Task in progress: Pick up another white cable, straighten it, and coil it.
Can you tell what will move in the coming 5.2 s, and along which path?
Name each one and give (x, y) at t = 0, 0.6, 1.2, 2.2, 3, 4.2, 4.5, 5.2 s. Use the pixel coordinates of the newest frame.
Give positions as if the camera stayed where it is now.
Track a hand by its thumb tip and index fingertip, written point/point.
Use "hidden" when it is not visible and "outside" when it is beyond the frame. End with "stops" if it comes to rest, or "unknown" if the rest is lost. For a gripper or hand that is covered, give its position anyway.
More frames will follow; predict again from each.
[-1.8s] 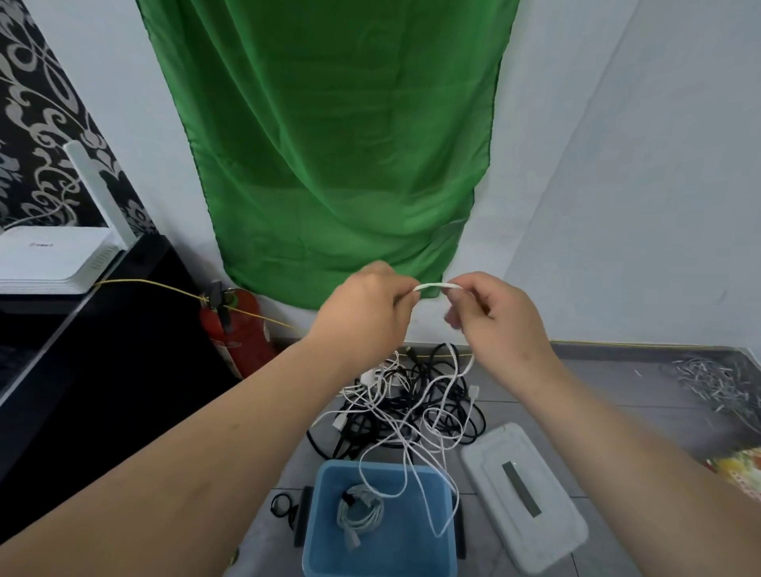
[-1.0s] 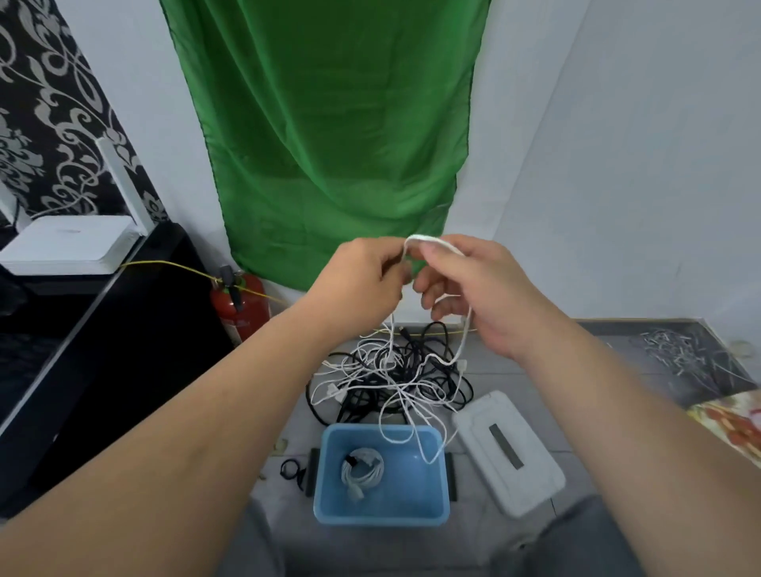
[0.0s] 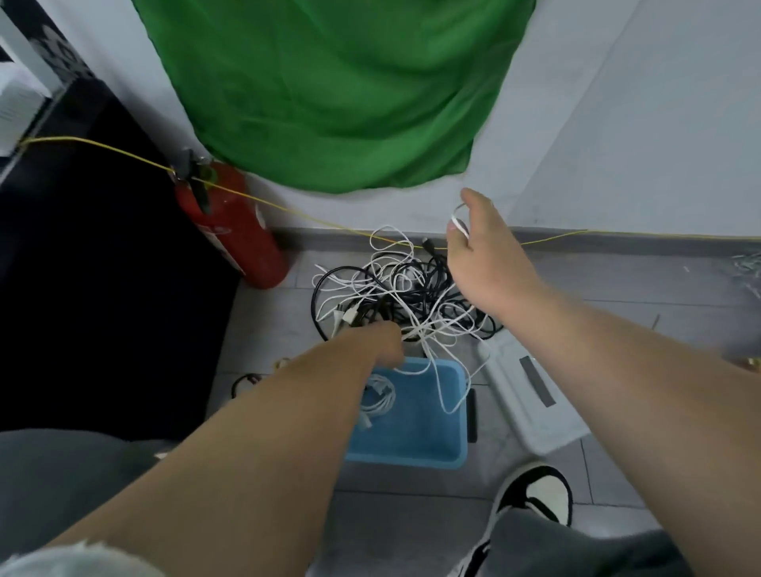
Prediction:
long white power cable with plug: (438, 315) (436, 291) (494, 247) (495, 342) (468, 316) (455, 297) (449, 282) (468, 276)
left hand: (392, 356)/(386, 363) (438, 219)/(451, 211) (385, 195)/(386, 189) (491, 113)/(514, 148) (436, 138)/(449, 106) (455, 204)/(450, 220) (435, 121)/(425, 137) (442, 166)/(455, 136)
right hand: (454, 223)/(464, 189) (443, 263)/(437, 196) (663, 96)/(637, 105) (554, 98)/(447, 182) (457, 109)/(466, 198) (481, 154)/(463, 180) (445, 152)/(416, 193) (444, 168)/(406, 216)

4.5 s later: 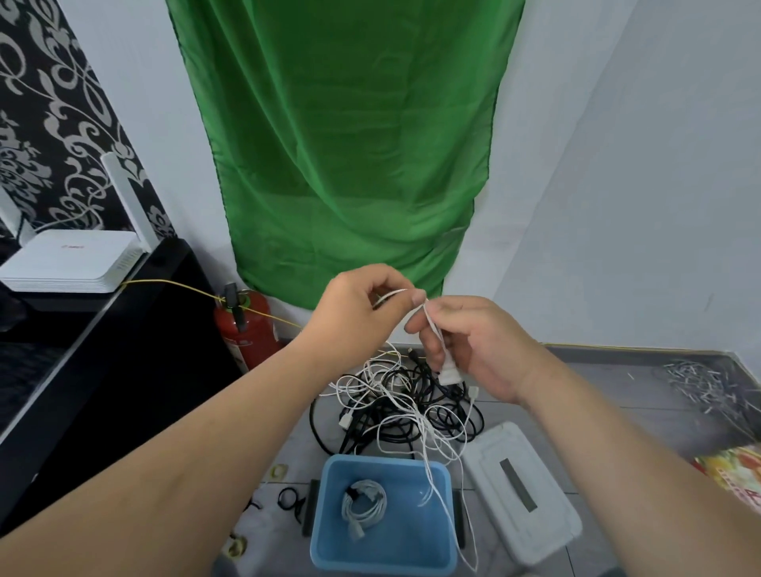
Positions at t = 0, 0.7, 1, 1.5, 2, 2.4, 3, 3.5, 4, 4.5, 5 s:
long white power cable with plug: (430, 387) (441, 383) (433, 385) (442, 355) (457, 323) (443, 324) (456, 327) (466, 313) (453, 336) (472, 303) (517, 318)
left hand: (417, 293)/(412, 300) (423, 317)/(429, 302) (416, 309)/(420, 301) (437, 394)/(425, 405) (447, 307)/(427, 309) (428, 341)/(422, 357) (423, 301)/(414, 301) (454, 396)/(433, 402) (437, 313)/(426, 316) (442, 377)/(441, 375) (460, 397)/(469, 401)
right hand: (424, 308)/(408, 332) (424, 321)/(404, 348) (419, 318)/(413, 337) (477, 266)/(462, 262) (456, 285)/(444, 329) (477, 255)/(462, 261) (447, 295)/(441, 342) (500, 258)/(478, 262) (441, 300)/(434, 345) (493, 259)/(482, 256) (526, 271)/(513, 276)

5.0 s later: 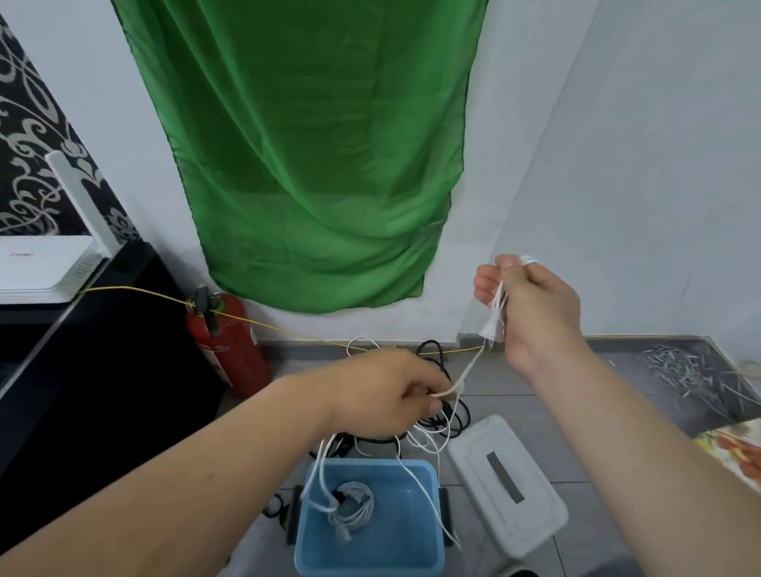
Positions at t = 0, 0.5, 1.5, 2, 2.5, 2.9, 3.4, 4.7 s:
long white power cable with plug: (495, 314) (487, 324) (468, 311) (418, 339) (436, 301) (478, 309) (419, 333) (396, 332)
left hand: (438, 398)/(447, 402) (448, 396)/(452, 403) (422, 388)/(420, 393) (391, 291)/(389, 291) (360, 380)/(395, 385) (376, 392)/(405, 400) (380, 287)/(367, 293) (368, 289)/(373, 299)
right hand: (503, 265)/(490, 271) (497, 277)/(486, 283) (481, 262)/(466, 270) (390, 306)/(402, 345) (463, 248)/(445, 258) (512, 273)/(484, 276) (406, 294)/(401, 335) (384, 290)/(387, 327)

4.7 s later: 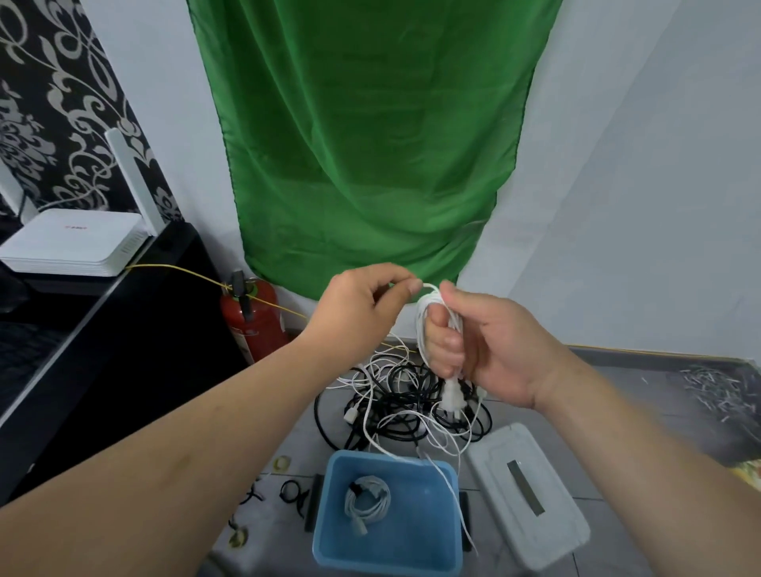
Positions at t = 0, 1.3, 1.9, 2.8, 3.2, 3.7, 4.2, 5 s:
long white power cable with plug: (442, 331) (482, 295) (457, 336) (463, 326) (434, 306) (494, 283) (439, 332) (455, 335)
left hand: (414, 284)/(417, 294) (446, 363)/(446, 377) (434, 291)/(416, 293) (438, 318)/(435, 323) (404, 294)/(417, 303) (446, 363)/(447, 369) (408, 277)/(408, 283) (427, 285)/(415, 288)
right hand: (433, 287)/(437, 324) (495, 252)/(477, 256) (437, 292)/(429, 330) (448, 295)/(444, 323) (438, 256)/(430, 285) (477, 277)/(465, 282) (417, 293)/(417, 327) (439, 288)/(429, 322)

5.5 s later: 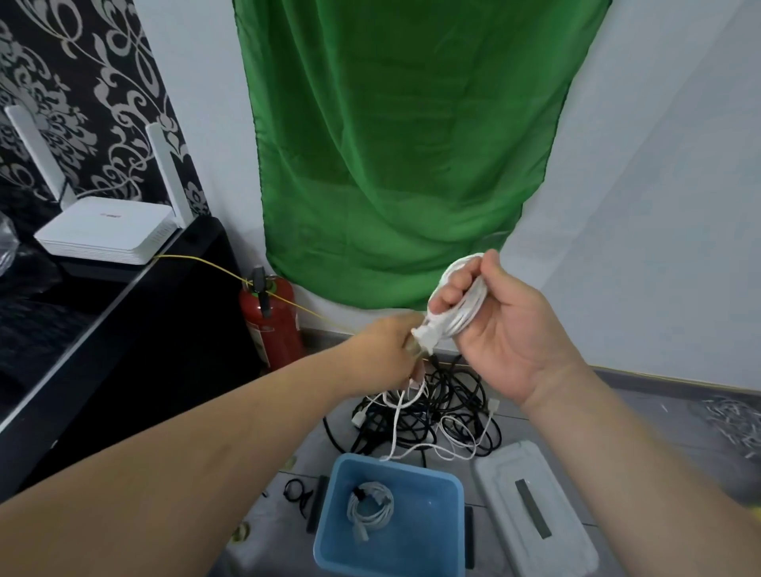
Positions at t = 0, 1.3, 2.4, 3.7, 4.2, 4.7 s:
long white power cable with plug: (461, 303) (472, 293) (459, 298) (432, 334) (483, 309) (452, 349)
left hand: (422, 340)/(430, 347) (451, 375)/(449, 385) (426, 340)/(434, 358) (407, 278)/(406, 290) (417, 400)/(404, 410) (419, 289)/(417, 298)
right hand: (481, 253)/(466, 270) (493, 250)/(479, 256) (479, 247)/(470, 260) (422, 287)/(413, 332) (504, 268)/(486, 275) (441, 305)/(428, 356)

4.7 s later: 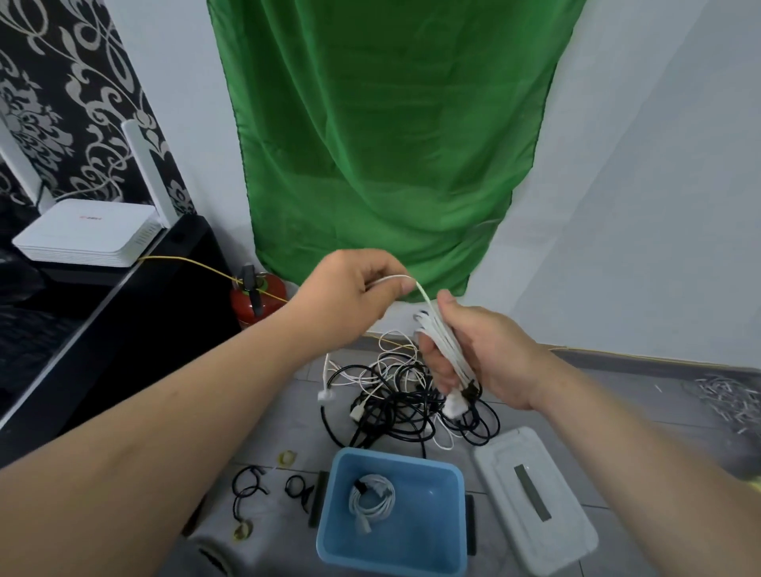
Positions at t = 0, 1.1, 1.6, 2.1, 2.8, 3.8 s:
long white power cable with plug: (445, 340) (373, 347) (366, 363) (334, 450) (309, 335) (297, 392)
left hand: (409, 281)/(407, 290) (352, 323)/(338, 319) (321, 356)/(352, 283) (294, 461)/(316, 431) (272, 346)/(290, 338) (289, 372)/(285, 402)
right hand: (432, 296)/(421, 348) (353, 294)/(350, 342) (342, 319)/(352, 369) (280, 415)/(297, 467) (255, 330)/(301, 361) (279, 395)/(298, 395)

